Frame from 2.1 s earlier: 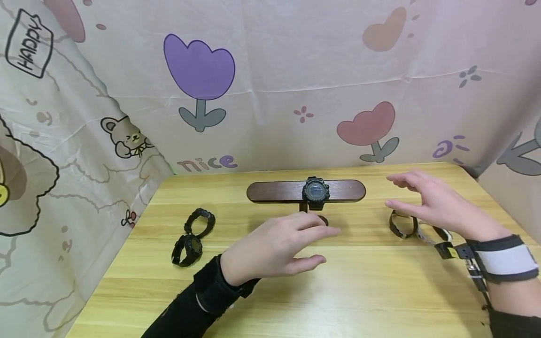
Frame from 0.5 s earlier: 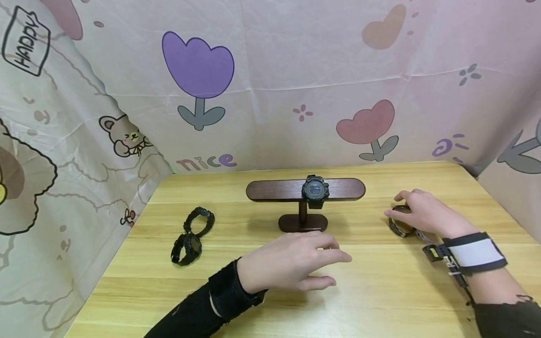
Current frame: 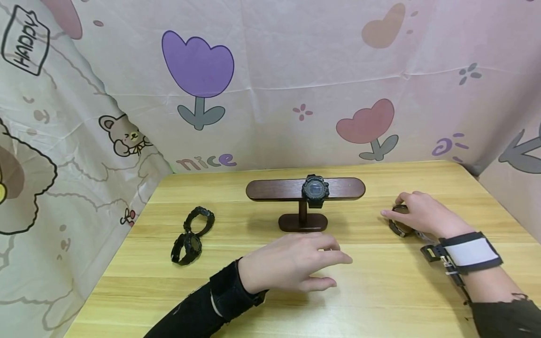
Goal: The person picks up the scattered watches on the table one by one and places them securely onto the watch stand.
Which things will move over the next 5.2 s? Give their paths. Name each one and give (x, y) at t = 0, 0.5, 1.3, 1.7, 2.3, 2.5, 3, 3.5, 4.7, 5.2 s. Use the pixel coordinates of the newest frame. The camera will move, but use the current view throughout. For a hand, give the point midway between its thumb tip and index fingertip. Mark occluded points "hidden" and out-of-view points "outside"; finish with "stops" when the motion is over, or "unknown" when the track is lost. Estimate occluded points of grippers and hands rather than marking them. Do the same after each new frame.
black analog wristwatch: (402, 221) (401, 221) (391, 218) (390, 216) (388, 200) (388, 193) (390, 187) (394, 180) (384, 178) (363, 176)
left hand: (348, 279) (348, 278) (348, 278) (347, 277) (347, 275) (346, 274) (345, 271) (344, 265) (342, 237) (329, 217)
right hand: (398, 210) (397, 212) (387, 207) (393, 217) (390, 200) (390, 194) (394, 186) (399, 180) (389, 178) (365, 178)

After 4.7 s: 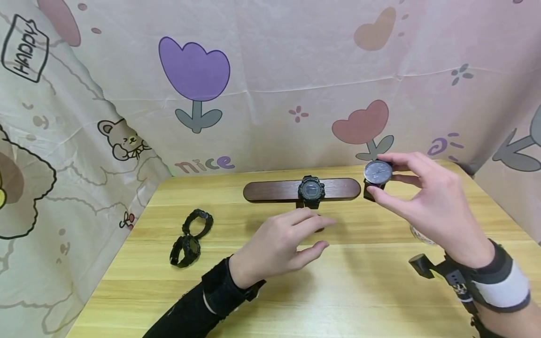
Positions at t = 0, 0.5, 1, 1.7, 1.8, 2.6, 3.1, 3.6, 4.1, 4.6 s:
black analog wristwatch: (377, 177) (355, 176) (332, 180) (320, 189) (321, 189) (316, 189) (315, 191) (313, 197) (310, 199) (311, 209)
left hand: (337, 237) (324, 217) (319, 211) (320, 217) (321, 217) (313, 203) (310, 202) stops
right hand: (382, 178) (359, 178) (335, 182) (324, 191) (324, 191) (323, 192) (328, 197) (332, 206) (328, 211) (322, 212)

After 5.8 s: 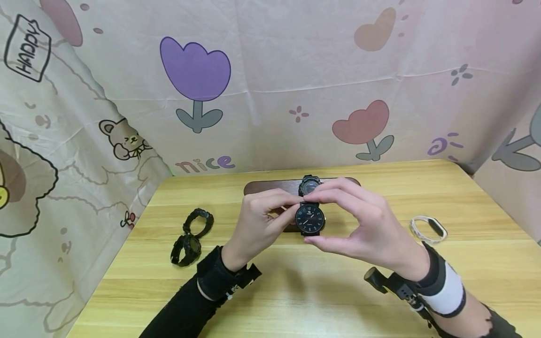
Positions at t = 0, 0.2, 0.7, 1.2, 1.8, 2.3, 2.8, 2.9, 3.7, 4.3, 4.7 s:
black analog wristwatch: (309, 219) (310, 218) (311, 216) (313, 214) (327, 200) (348, 182) (360, 175) (363, 173) (376, 170) (367, 178) (360, 181)
left hand: (308, 206) (309, 205) (308, 207) (310, 208) (292, 193) (273, 187) (271, 193) (269, 192) stops
right hand: (309, 220) (310, 219) (312, 216) (314, 214) (331, 203) (353, 187) (366, 175) (369, 173) (382, 167) (373, 176) (366, 182)

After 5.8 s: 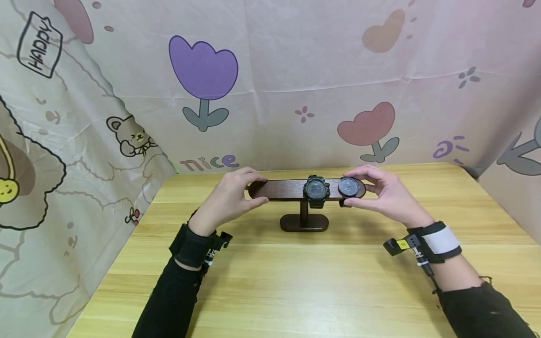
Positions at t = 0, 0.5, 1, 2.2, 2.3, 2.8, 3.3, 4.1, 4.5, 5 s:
left hand: (271, 192) (271, 192) (271, 192) (271, 191) (271, 191) (271, 192) (274, 190) (288, 201) stops
right hand: (352, 191) (343, 192) (338, 191) (355, 186) (359, 185) (392, 206) (423, 222) (441, 236) (438, 236) (428, 232)

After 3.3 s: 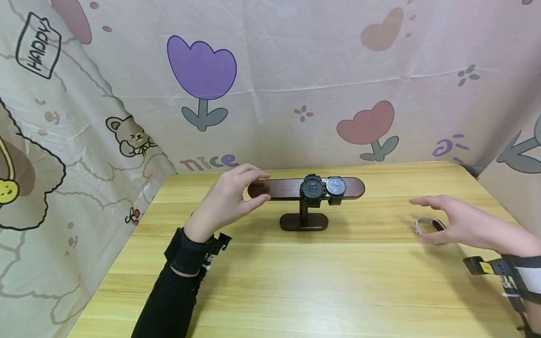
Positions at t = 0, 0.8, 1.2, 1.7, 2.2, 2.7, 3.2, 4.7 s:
white fitness band: (431, 229) (432, 229) (432, 230) (425, 227) (419, 220) (397, 218) (351, 211) (305, 205)
left hand: (273, 189) (287, 201) (288, 202) (289, 203) (292, 205) (301, 216) (304, 219) (298, 209)
right hand: (422, 221) (440, 235) (438, 234) (428, 231) (422, 224) (396, 220) (357, 211) (308, 205)

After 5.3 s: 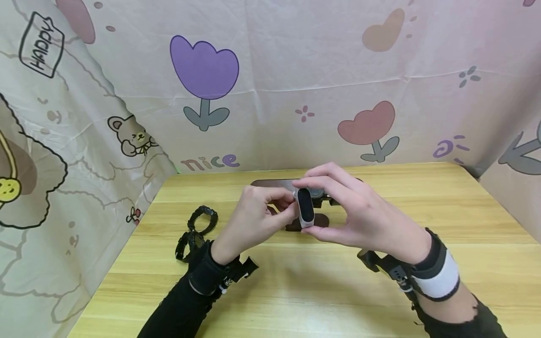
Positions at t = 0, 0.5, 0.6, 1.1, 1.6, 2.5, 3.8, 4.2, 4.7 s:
white fitness band: (304, 207) (305, 211) (306, 211) (321, 204) (346, 202) (374, 183) (361, 188) (358, 187) (356, 188)
left hand: (302, 210) (306, 213) (307, 213) (299, 202) (282, 190) (275, 191) stops
right hand: (302, 207) (305, 214) (305, 214) (322, 207) (350, 204) (379, 188) (365, 193) (362, 193) (359, 192)

